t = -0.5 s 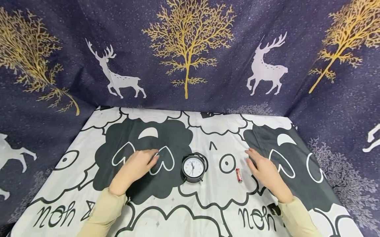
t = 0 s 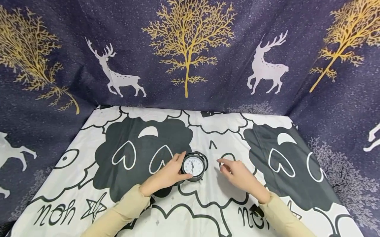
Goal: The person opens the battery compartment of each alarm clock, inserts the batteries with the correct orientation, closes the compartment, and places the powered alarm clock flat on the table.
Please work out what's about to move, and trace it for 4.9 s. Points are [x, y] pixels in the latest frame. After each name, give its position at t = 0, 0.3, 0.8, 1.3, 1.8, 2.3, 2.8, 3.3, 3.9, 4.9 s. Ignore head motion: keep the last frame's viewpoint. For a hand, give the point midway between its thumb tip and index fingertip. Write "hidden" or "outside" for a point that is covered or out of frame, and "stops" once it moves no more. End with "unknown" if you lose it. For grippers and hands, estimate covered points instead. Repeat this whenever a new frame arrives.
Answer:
black and white alarm clock: [194, 167] [194, 166] [195, 166] [194, 166] [195, 164] [196, 162] [196, 162] [198, 162] [204, 163] [197, 163]
left hand: [188, 163] [190, 168] [191, 169] [190, 168] [190, 166] [192, 165] [191, 163] [197, 159] [202, 163] [196, 162]
right hand: [219, 164] [208, 166] [202, 167] [202, 167] [204, 165] [208, 161] stops

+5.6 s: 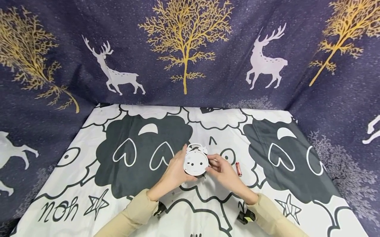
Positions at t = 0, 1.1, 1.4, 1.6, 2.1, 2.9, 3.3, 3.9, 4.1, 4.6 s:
white battery cover: [195, 170] [196, 172] [196, 172] [196, 172] [194, 172] [194, 168] [194, 167] [193, 170] [193, 170] [205, 157]
left hand: [190, 162] [191, 166] [194, 166] [196, 166] stops
right hand: [205, 164] [204, 166] [205, 165] [202, 167] [194, 172] [198, 172] [196, 167] [190, 171] [191, 171] [204, 158]

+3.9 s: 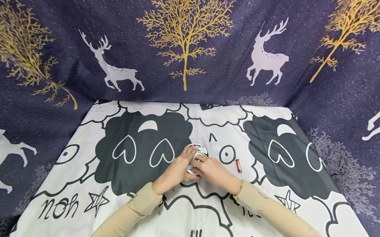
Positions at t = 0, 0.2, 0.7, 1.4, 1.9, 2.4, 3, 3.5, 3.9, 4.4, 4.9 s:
red AA battery: [239, 165] [239, 165] [239, 165] hidden hidden hidden [236, 161] [224, 154] [208, 156] [199, 162] [200, 165]
white battery cover: [193, 167] [193, 167] [206, 155] [224, 157] [224, 159] [227, 157] stops
right hand: [191, 168] [192, 168] [204, 155] [226, 159] [226, 159] [235, 163] [235, 163] [221, 154] [206, 155] [197, 165] [197, 167]

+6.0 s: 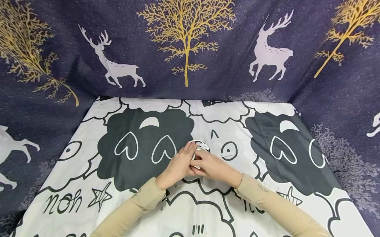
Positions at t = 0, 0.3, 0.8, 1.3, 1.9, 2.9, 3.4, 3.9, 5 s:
right hand: [189, 170] [191, 169] [191, 170] [193, 170] [195, 154] stops

